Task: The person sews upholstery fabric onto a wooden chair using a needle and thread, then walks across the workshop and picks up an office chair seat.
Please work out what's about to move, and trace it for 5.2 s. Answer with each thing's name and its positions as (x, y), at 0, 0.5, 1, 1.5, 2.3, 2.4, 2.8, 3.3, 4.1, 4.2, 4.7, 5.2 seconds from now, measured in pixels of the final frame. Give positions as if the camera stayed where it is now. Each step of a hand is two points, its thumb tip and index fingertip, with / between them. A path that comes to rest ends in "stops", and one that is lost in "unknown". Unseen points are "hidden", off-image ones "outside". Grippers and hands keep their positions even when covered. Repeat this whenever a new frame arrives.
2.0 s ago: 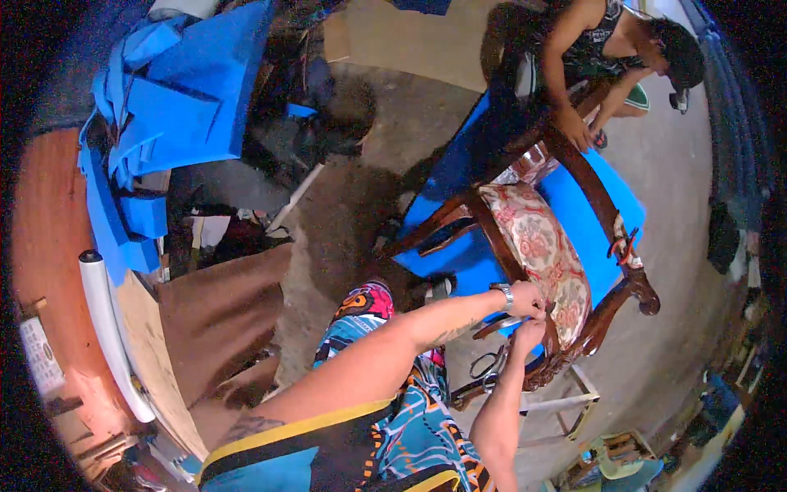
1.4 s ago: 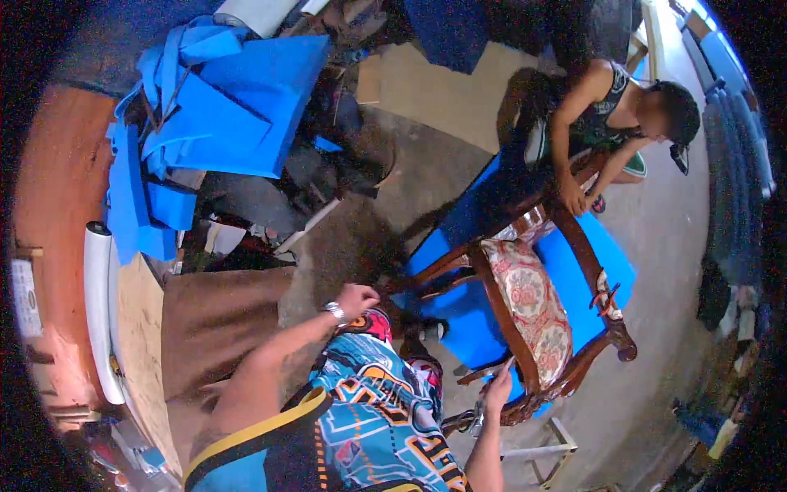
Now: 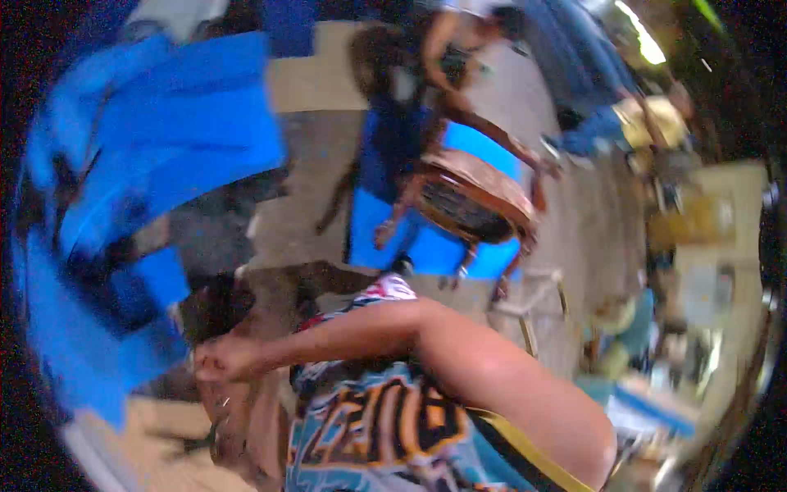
left hand: (305, 319)/(308, 321) (325, 281)/(326, 280) (305, 233)/(304, 229) (369, 181)/(377, 183) (492, 280)/(486, 283) (492, 291)/(487, 294) (492, 305)/(485, 307) (509, 311)/(497, 315) (534, 320)/(524, 322) (548, 331)/(539, 332) (568, 353)/(559, 354) (563, 362)/(557, 364)
right hand: (209, 378)/(207, 369) (379, 260)/(378, 259) (484, 256)/(477, 260) (499, 339)/(492, 343) (469, 425)/(460, 428) (470, 445)/(462, 446) (488, 424)/(482, 424) (532, 409)/(527, 410) (568, 386)/(563, 390) (572, 382)/(567, 386) (579, 374)/(576, 378) (592, 343)/(591, 345)

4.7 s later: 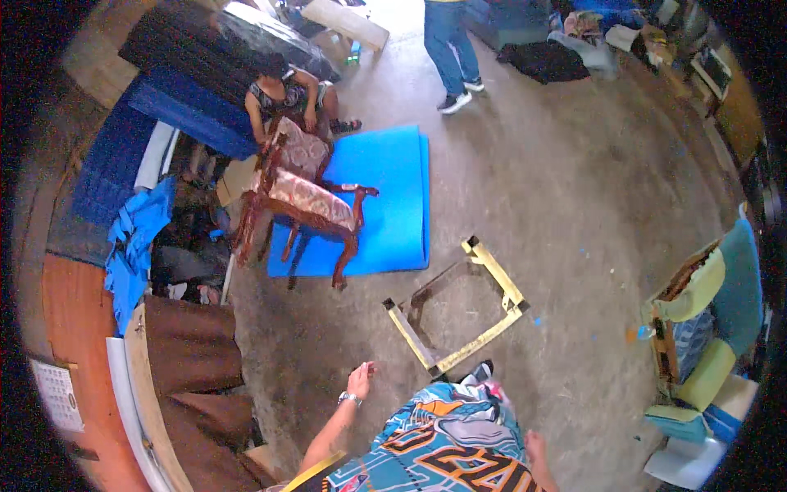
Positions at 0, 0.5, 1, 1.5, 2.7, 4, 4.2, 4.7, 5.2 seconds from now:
left hand: (367, 364)/(373, 366) (407, 388)/(409, 392) (611, 225)/(611, 227) (695, 229)/(693, 241) unknown
right hand: (532, 430)/(528, 436) (596, 368)/(594, 371) (643, 264)/(639, 266) (690, 235)/(683, 232) (576, 471)/(573, 465) outside outside unknown

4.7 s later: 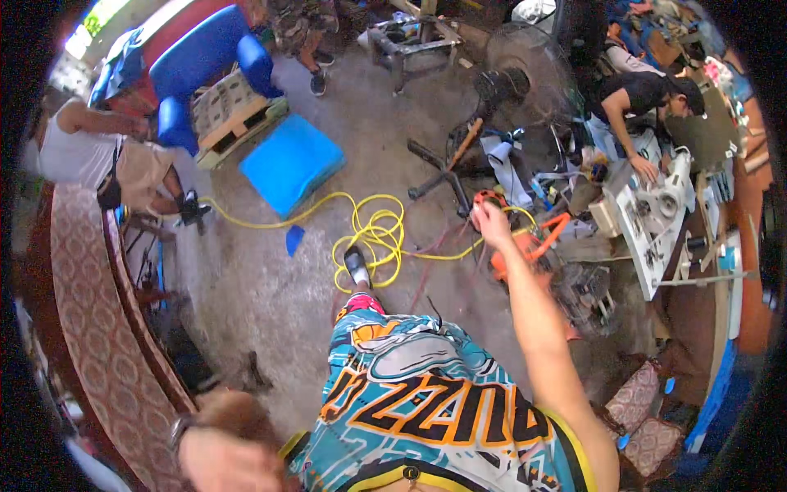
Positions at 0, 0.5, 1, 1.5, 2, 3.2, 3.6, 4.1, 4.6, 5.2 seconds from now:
left hand: outside (288, 86)/(293, 88) (307, 115)/(305, 121) (350, 30)/(349, 35) (353, 32)/(350, 37) (405, 5)/(401, 9) (405, 11)/(400, 17) (385, 38)/(381, 45) (315, 78)/(316, 85) (300, 41)/(299, 48)
right hand: (481, 210)/(480, 220) (475, 271)/(474, 279) (427, 40)/(423, 46) (455, 39)/(454, 45) (480, 53)/(480, 56) (498, 47)/(498, 50) (499, 51)/(500, 52) (491, 45)/(493, 45) (446, 22)/(446, 21) (405, 12)/(406, 12)

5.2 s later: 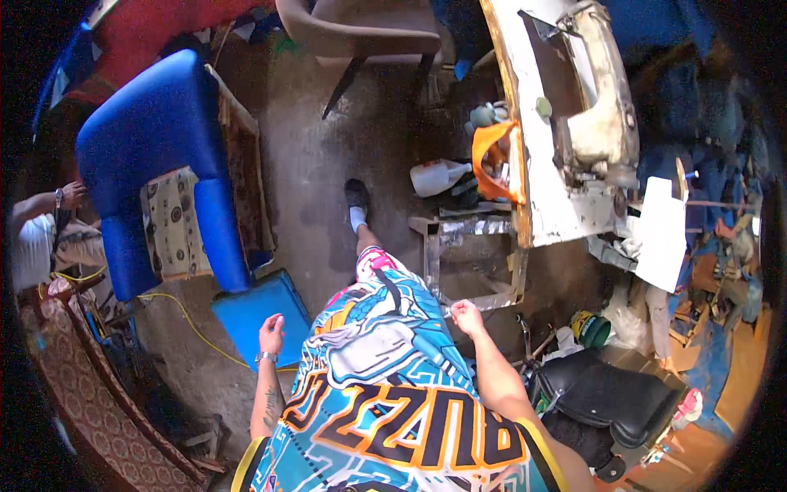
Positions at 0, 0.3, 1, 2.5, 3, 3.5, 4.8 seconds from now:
grey-brown upholstered armchair: (363, 31) (363, 31) (363, 31) (368, 14) (367, 10) (378, 18) (398, 42)
left hand: (281, 317)/(280, 314) (250, 266)/(252, 266) (253, 11)/(245, 21) outside/(320, 8) outside/(315, 4) outside/(320, 21) (272, 10)/(274, 42)
right hand: (451, 306)/(452, 306) (451, 232)/(451, 233) (407, 198)/(407, 200) (353, 71)/(358, 79) (355, 69)/(356, 76) (355, 88)/(355, 95) (193, 232)/(191, 232)

